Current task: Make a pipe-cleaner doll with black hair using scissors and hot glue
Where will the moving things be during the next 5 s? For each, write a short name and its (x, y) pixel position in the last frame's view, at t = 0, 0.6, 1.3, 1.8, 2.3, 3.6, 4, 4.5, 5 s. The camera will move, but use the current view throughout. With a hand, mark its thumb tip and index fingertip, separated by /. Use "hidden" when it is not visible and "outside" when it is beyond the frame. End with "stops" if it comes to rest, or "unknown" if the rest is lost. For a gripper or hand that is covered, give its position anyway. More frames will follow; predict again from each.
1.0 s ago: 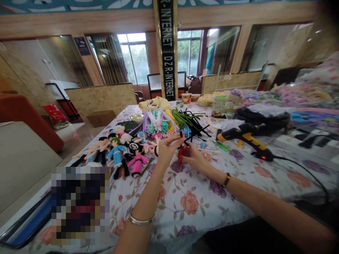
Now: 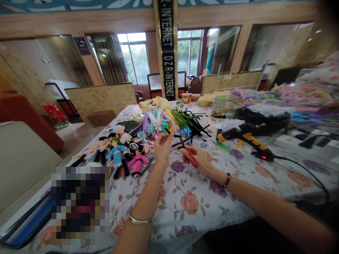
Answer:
red-handled scissors: (189, 154) (189, 154) (190, 154) (190, 154) (190, 154) (190, 154) (190, 154) (191, 151) (193, 148)
short black pipe-cleaner piece: (168, 131) (168, 131) (168, 132) (169, 132) (169, 132) (169, 132) (169, 132) (168, 132) (179, 136)
left hand: (174, 134)/(169, 136) (174, 134)/(169, 137) (175, 134)/(170, 138) (175, 134)/(170, 138) (175, 134)/(170, 138) (176, 135)/(169, 137) (176, 136)/(169, 137) (174, 135)/(168, 136) (183, 140)/(180, 138)
right hand: (180, 150)/(184, 159) (180, 150)/(185, 159) (181, 151)/(185, 159) (181, 151)/(186, 158) (182, 150)/(185, 158) (182, 149)/(186, 158) (182, 150)/(186, 159) (185, 145)/(186, 156) (185, 145)/(187, 146)

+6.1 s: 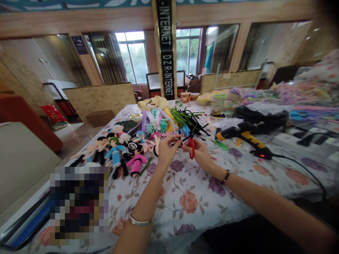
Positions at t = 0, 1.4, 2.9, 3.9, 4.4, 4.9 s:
red-handled scissors: (191, 147) (184, 157) stops
short black pipe-cleaner piece: (181, 140) (170, 141) stops
left hand: (182, 141)/(182, 136) (170, 135)/(172, 132) (172, 135)/(170, 130) (170, 137)/(174, 133) stops
right hand: (182, 146)/(187, 147) (177, 157)/(186, 159) stops

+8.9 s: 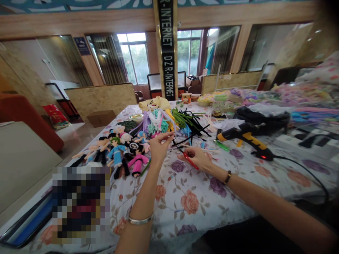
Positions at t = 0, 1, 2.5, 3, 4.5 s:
left hand: (174, 136)/(173, 132) (174, 136)/(173, 132) (172, 135)/(170, 132) (172, 136)/(170, 131) (177, 143)/(176, 136)
right hand: (179, 158)/(190, 160) (177, 157)/(189, 160) (178, 154)/(187, 158) (179, 154)/(188, 157) (183, 153)/(190, 153)

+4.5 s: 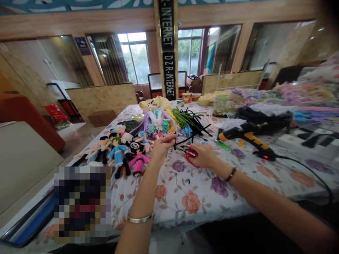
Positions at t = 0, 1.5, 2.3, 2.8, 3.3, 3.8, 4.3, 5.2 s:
left hand: (178, 142)/(177, 136) (175, 142)/(175, 136) (174, 138)/(172, 133) (173, 137)/(176, 134) (174, 136)/(176, 133) stops

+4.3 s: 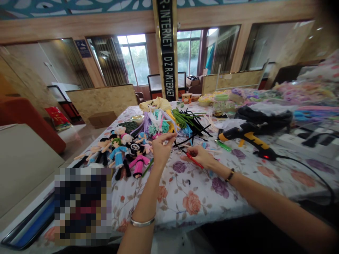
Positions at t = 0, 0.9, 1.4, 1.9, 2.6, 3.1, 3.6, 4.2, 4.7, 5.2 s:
red-handled scissors: (191, 158) (189, 158) (189, 158) (190, 158) (189, 157) (190, 156) (195, 156) (198, 156) stops
short black pipe-cleaner piece: (175, 142) (175, 141) (175, 141) (175, 141) (173, 140) (171, 138) (172, 139) (188, 138) (190, 134) (193, 130)
pipe-cleaner doll with black hair: (165, 151) (165, 151) (165, 151) (165, 151) (165, 151) (165, 151) (165, 151) (163, 149) (162, 147) (161, 135)
left hand: (175, 137)/(177, 134) (175, 137)/(177, 134) (175, 137)/(176, 134) (175, 137)/(176, 133) (173, 137)/(173, 133) (170, 136)/(169, 133) (170, 136)/(163, 132) (173, 140)/(168, 137) (165, 156)/(163, 146) (165, 132)/(163, 130)
right hand: (180, 159)/(193, 159) (180, 158)/(192, 159) (179, 157)/(193, 159) (180, 157)/(192, 159) (180, 156)/(191, 158) (180, 153)/(190, 158) (190, 154)/(189, 149) (190, 138)/(188, 139) (191, 136)/(188, 134) (194, 133)/(193, 130)

